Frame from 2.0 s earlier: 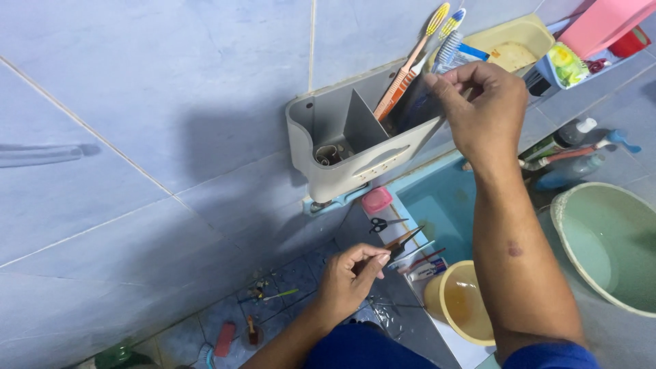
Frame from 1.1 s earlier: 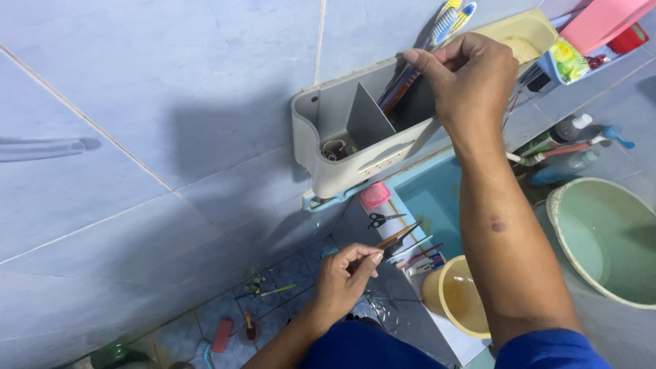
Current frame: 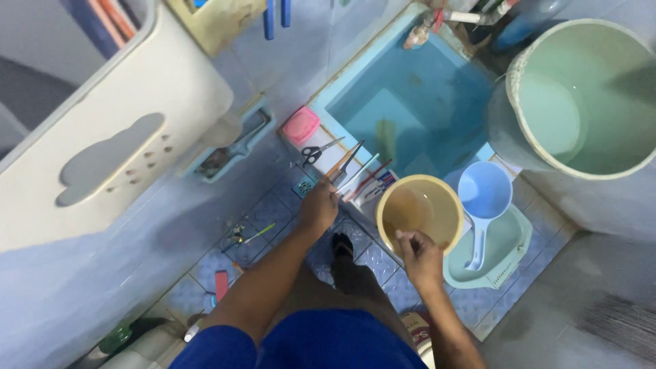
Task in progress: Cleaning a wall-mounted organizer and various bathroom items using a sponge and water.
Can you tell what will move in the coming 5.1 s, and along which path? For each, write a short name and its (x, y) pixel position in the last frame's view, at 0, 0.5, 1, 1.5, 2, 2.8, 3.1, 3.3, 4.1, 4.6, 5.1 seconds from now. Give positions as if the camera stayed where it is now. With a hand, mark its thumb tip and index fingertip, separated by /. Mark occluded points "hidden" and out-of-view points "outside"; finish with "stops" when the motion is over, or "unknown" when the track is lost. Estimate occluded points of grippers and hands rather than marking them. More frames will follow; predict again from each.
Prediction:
red toothbrush with clear head cap: (369, 179) (369, 179) (368, 165) (373, 204) (331, 206) outside outside (147, 4) (147, 20) (147, 20) (162, 4)
teal and white toothbrush: (358, 173) (359, 184) (361, 199) (364, 219) (299, 193) (231, 239) (199, 231) (183, 237) (176, 290) (283, 258) (434, 118)
left hand: (337, 194)/(334, 183) (362, 180)/(361, 174) (362, 177)/(356, 171) (370, 203)/(370, 197) (308, 209)/(313, 207) (269, 233)/(272, 232) (214, 235)/(240, 215) (198, 242)/(226, 215) (179, 251)/(209, 228) (211, 263)/(220, 258) (196, 44)/(128, 4)
right hand: (400, 234)/(402, 241) (395, 242)/(396, 245) (396, 242)/(397, 244) (383, 221)/(368, 209) (330, 217)/(337, 204) outside outside outside (275, 215)/(265, 188) (360, 229)/(339, 216) (507, 107)/(467, 92)

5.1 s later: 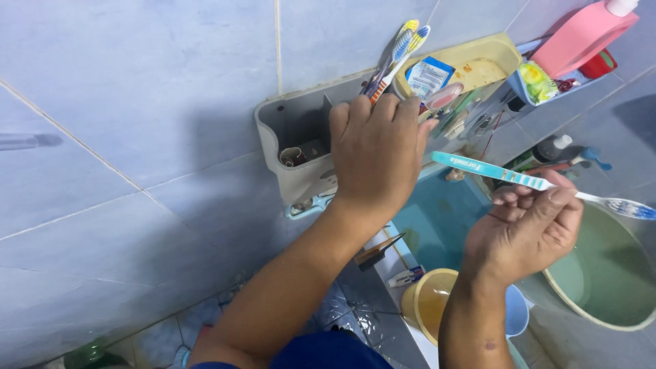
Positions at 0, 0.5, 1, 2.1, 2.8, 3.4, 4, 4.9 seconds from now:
red toothbrush with clear head cap: (425, 107) (391, 62) (384, 55) (373, 115) (394, 107) (393, 63) (359, 105) (359, 105)
teal and white toothbrush: (543, 186) (517, 87) (391, 73) (388, 110) stops
left hand: (433, 125)/(414, 103) (391, 72)/(384, 70) (380, 62)/(373, 76) (370, 191)/(371, 174) (414, 108)/(416, 81) (398, 60)/(395, 33) (414, 249)/(409, 243) (346, 224)/(336, 231)
right hand: (570, 195)/(544, 184) (549, 89)/(529, 84) (387, 80)/(392, 74) (412, 124)/(424, 110) (443, 163)/(444, 155) (442, 172)/(440, 166) (423, 232)/(418, 229) (427, 308)/(424, 308)

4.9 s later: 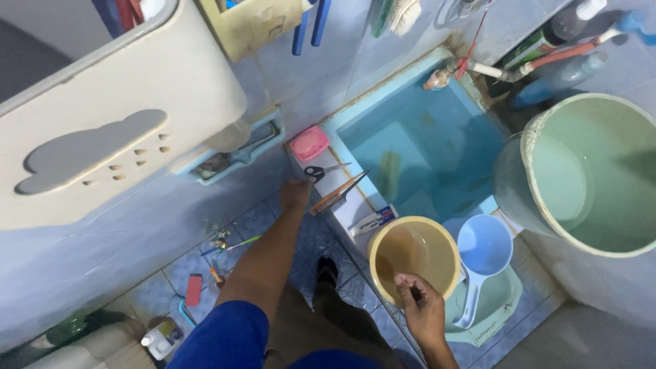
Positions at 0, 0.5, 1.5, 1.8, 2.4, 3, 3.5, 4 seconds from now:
black-handled scissors: (322, 171) (360, 227) (117, 301) (139, 293) (173, 287) (170, 302) hidden outside
left hand: (314, 177)/(305, 186) (334, 220)/(332, 218) (90, 289)/(104, 289) (105, 277)/(111, 269) (170, 297)/(182, 276) (148, 287)/(166, 290) unknown
right hand: (400, 280)/(399, 278) (407, 245)/(437, 223) (225, 323)/(232, 335) (243, 292)/(243, 309) (204, 308)/(206, 314) (209, 327)/(220, 341) (292, 294)/(295, 307) (296, 296)/(300, 311)

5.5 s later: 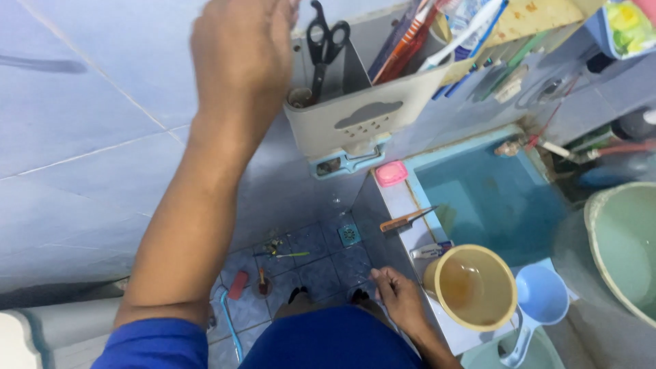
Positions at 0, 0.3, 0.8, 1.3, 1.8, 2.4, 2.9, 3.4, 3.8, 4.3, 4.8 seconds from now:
white and blue toothpaste tube: (432, 250) (432, 250) (432, 250) (432, 250) (432, 250) (428, 241) (402, 230) (400, 205) (370, 210) (344, 223) outside
yellow sponge: hidden hidden hidden hidden hidden hidden hidden (431, 214) (410, 219) (387, 225) (377, 233)
left hand: (282, 5)/(288, 11) (307, 145)/(295, 150) (362, 261)/(341, 271) (384, 219)/(371, 208) (385, 223)/(374, 209) (421, 252)/(416, 236) (408, 224)/(401, 217) (405, 196)/(397, 189) (349, 178)/(367, 180) (338, 206)/(336, 203) outside
right hand: (374, 273)/(375, 289) (373, 283)/(376, 292) (405, 277)/(405, 285) (462, 280)/(464, 275) (429, 281)/(438, 266) (442, 270)/(447, 275) (455, 257)/(460, 263) (423, 203)/(427, 207) (390, 205)/(381, 217) (389, 198)/(387, 226) (386, 215)/(372, 221)

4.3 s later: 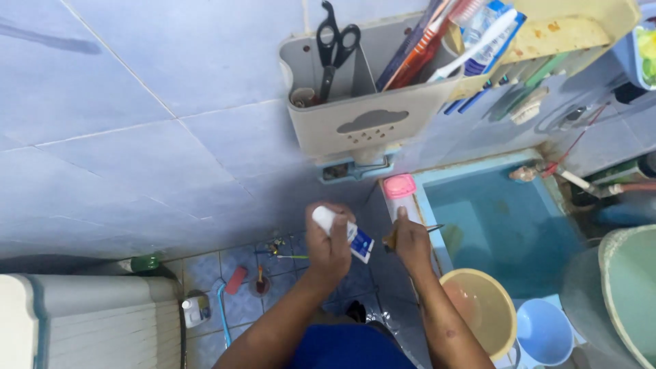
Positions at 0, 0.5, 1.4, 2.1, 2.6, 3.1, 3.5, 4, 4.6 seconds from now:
white and blue toothpaste tube: (345, 233) outside (353, 42) (340, 62) stops
yellow sponge: (391, 240) (380, 246) (384, 243) (318, 223) (288, 238) (235, 171) (282, 163) (288, 164) (258, 189)
blue and white sachet: (492, 36) (492, 36) (492, 36) (492, 36) (533, 4) (476, 11) outside (281, 45) (292, 73)
left hand: (340, 216)/(339, 212) outside (361, 49)/(340, 36) (330, 216)/(330, 219) (298, 228)/(301, 234) (252, 144)/(237, 129) (287, 175)/(290, 102) (293, 179)/(299, 102) (274, 199)/(272, 132)
right hand: (396, 213)/(391, 241) (391, 228)/(376, 232) (383, 238)/(388, 235) (496, 85)/(513, 77) outside/(601, 1) outside outside (310, 21)/(312, 24) (296, 47)/(318, 84)

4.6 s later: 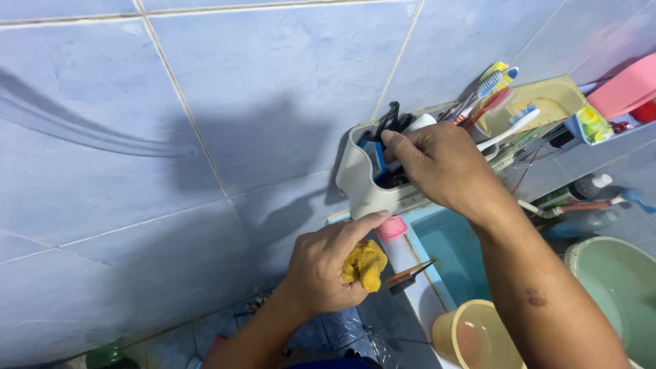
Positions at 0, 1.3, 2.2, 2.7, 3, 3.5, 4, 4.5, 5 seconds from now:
yellow sponge: (365, 264) (334, 258) (480, 320) hidden hidden hidden (415, 257) (401, 251) (452, 239)
black tail comb: (409, 280) (409, 280) (409, 280) (402, 266) (417, 277) (436, 260) (400, 246) (395, 265) (403, 266)
left hand: (372, 270)/(382, 213) (351, 265)/(352, 233) (384, 277)/(377, 279) (387, 283)/(384, 286) (402, 296)/(400, 298) (397, 276)/(394, 279) (392, 280)/(390, 278) (378, 283)/(378, 288) (388, 290)/(388, 289)
right hand: (385, 136)/(393, 162) (458, 145)/(437, 167) (478, 318)/(482, 311) (457, 322)/(459, 307) (438, 318)/(442, 315) (478, 292)/(471, 303) (402, 251)/(402, 262) (387, 248)/(387, 242) (480, 224)/(453, 224)

